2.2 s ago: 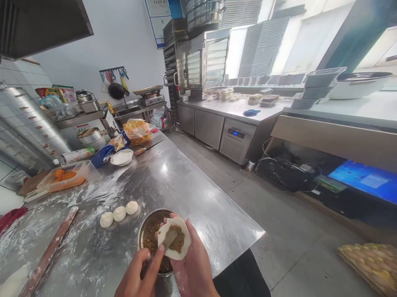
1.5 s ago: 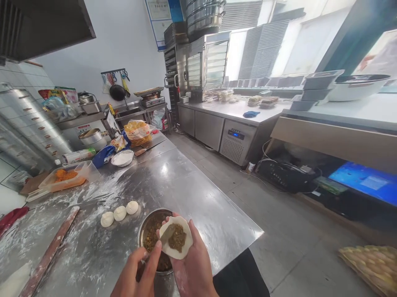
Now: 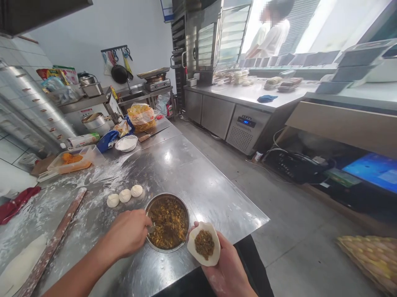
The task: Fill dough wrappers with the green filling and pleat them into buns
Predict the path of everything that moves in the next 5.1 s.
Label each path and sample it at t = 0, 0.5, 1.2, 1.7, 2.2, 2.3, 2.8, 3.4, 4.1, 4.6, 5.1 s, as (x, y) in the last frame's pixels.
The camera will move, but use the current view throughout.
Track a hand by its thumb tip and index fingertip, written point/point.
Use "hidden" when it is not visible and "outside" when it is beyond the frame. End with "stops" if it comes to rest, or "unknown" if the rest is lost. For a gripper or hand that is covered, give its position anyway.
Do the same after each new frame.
flat metal filling spatula: (151, 226) (155, 232) (175, 229) (174, 225) (177, 243) (165, 229) (154, 218) (163, 225) (155, 259) (147, 293) outside
white dough wrapper / bun: (204, 244) (207, 243) (184, 223) (186, 225) (210, 229) (210, 232) (215, 233) (211, 230) (190, 234) outside outside
left hand: (144, 227)/(147, 236) (155, 232)/(161, 235) (153, 244)/(174, 230) (151, 243)/(170, 226) (163, 240)/(169, 241) (158, 231)/(162, 234) (150, 222)/(156, 222) (159, 221)/(164, 217) unknown
right hand: (206, 226)/(200, 221) (209, 226)/(203, 221) (194, 204)/(184, 202) (198, 206)/(186, 202) (217, 214)/(207, 207) (215, 217)/(207, 210) (217, 220)/(212, 211) (214, 212)/(208, 211) (201, 212)/(188, 212) (187, 271)/(171, 270) outside

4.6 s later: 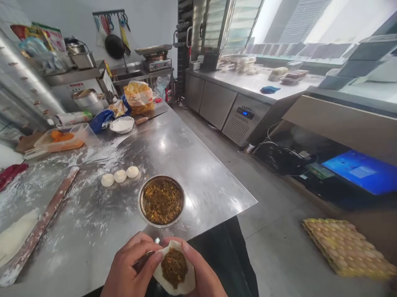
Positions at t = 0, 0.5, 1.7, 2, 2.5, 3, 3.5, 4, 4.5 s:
flat metal filling spatula: (145, 260) (154, 284) outside (169, 296) (178, 291) outside (177, 292) (178, 291) outside
white dough wrapper / bun: (174, 268) (171, 270) (173, 271) (177, 270) (176, 263) (177, 266) (177, 263) (175, 258) (176, 262)
left hand: (162, 254)/(165, 256) (159, 262)/(167, 251) (161, 272)/(173, 263) (159, 263)/(166, 257) (158, 266)/(173, 246) (164, 270)/(176, 250) (161, 262)/(170, 253) (160, 262)/(171, 240) (165, 268)/(175, 255)
right hand: (184, 241)/(167, 241) (167, 264)/(163, 266) (172, 271)/(166, 277) (173, 258)/(163, 253) (170, 253)/(164, 258) (171, 260)/(170, 266) (170, 264)/(164, 253) (172, 247)/(165, 250) (172, 257)/(166, 260)

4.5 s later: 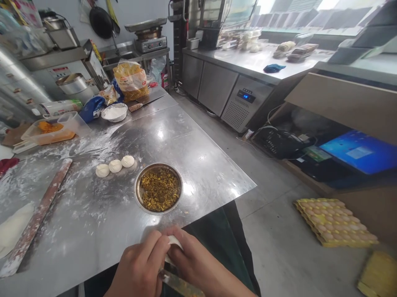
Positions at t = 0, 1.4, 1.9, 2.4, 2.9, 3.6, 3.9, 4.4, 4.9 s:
flat metal filling spatula: (180, 285) (178, 268) (176, 277) (180, 280) (180, 283) (178, 281) (175, 283) (166, 287) (163, 289)
left hand: (162, 254)/(173, 241) (159, 248)/(170, 226) (160, 246)/(169, 231) (160, 253)/(173, 234) (159, 252)/(172, 232) (155, 253)/(170, 233) (154, 254)/(167, 233) (150, 257)/(163, 237) (151, 261)/(165, 244)
right hand: (169, 244)/(163, 246) (167, 237)/(156, 232) (172, 220)/(159, 239) (173, 215)/(157, 239) (176, 214)/(162, 237) (172, 213)/(156, 238) (171, 212)/(155, 238) (166, 215)/(157, 237) (165, 215)/(153, 237)

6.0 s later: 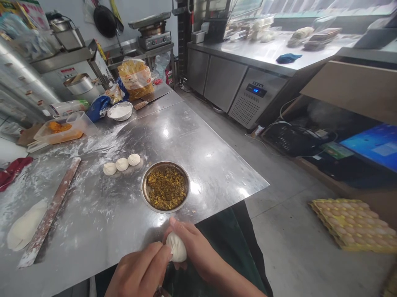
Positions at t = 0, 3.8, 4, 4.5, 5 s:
flat metal filling spatula: (163, 293) (144, 180) (148, 173) (148, 181) (148, 189)
white dough wrapper / bun: (176, 247) (95, 174) stops
left hand: (161, 264)/(172, 248) (130, 192)/(142, 181) (135, 178)/(146, 176) (143, 187)/(146, 193) (147, 188)/(152, 189)

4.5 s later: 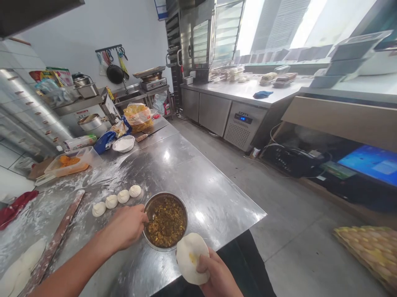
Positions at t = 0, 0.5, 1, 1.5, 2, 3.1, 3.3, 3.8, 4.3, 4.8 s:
flat metal filling spatula: (146, 214) (146, 224) (161, 212) (171, 226) (167, 222) (153, 226) (152, 227) (165, 211) (172, 228) (159, 223)
white dough wrapper / bun: (193, 258) (194, 258) (184, 222) (178, 221) (183, 222) (205, 236) (208, 232) (178, 219) (179, 221) (185, 224)
left hand: (141, 221)/(144, 228) (144, 223)/(149, 224) (153, 217)/(161, 209) (150, 244)/(169, 228) (146, 242)/(167, 226) (152, 226)/(157, 229) (151, 227)/(156, 227) (152, 223)/(164, 210) (147, 240)/(166, 230) (142, 238)/(160, 221)
right hand: (198, 266)/(189, 246) (200, 261)/(191, 246) (198, 204)/(184, 200) (197, 204)/(179, 200) (202, 203)/(182, 199) (207, 221)/(203, 217) (213, 213)/(205, 213) (189, 202)/(177, 200) (190, 202)/(177, 202) (195, 204)/(183, 202)

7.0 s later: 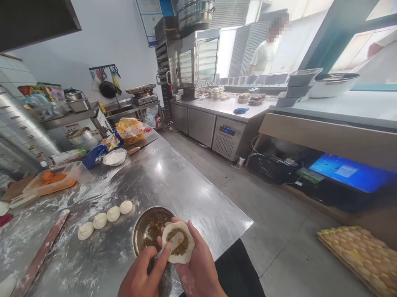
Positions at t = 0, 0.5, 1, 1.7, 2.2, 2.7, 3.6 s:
flat metal filling spatula: (169, 246) hidden hidden outside outside outside outside
white dough wrapper / bun: (178, 242) (177, 256) outside outside outside outside outside
right hand: (188, 219)/(175, 220) (185, 228)/(171, 230) outside outside outside outside outside

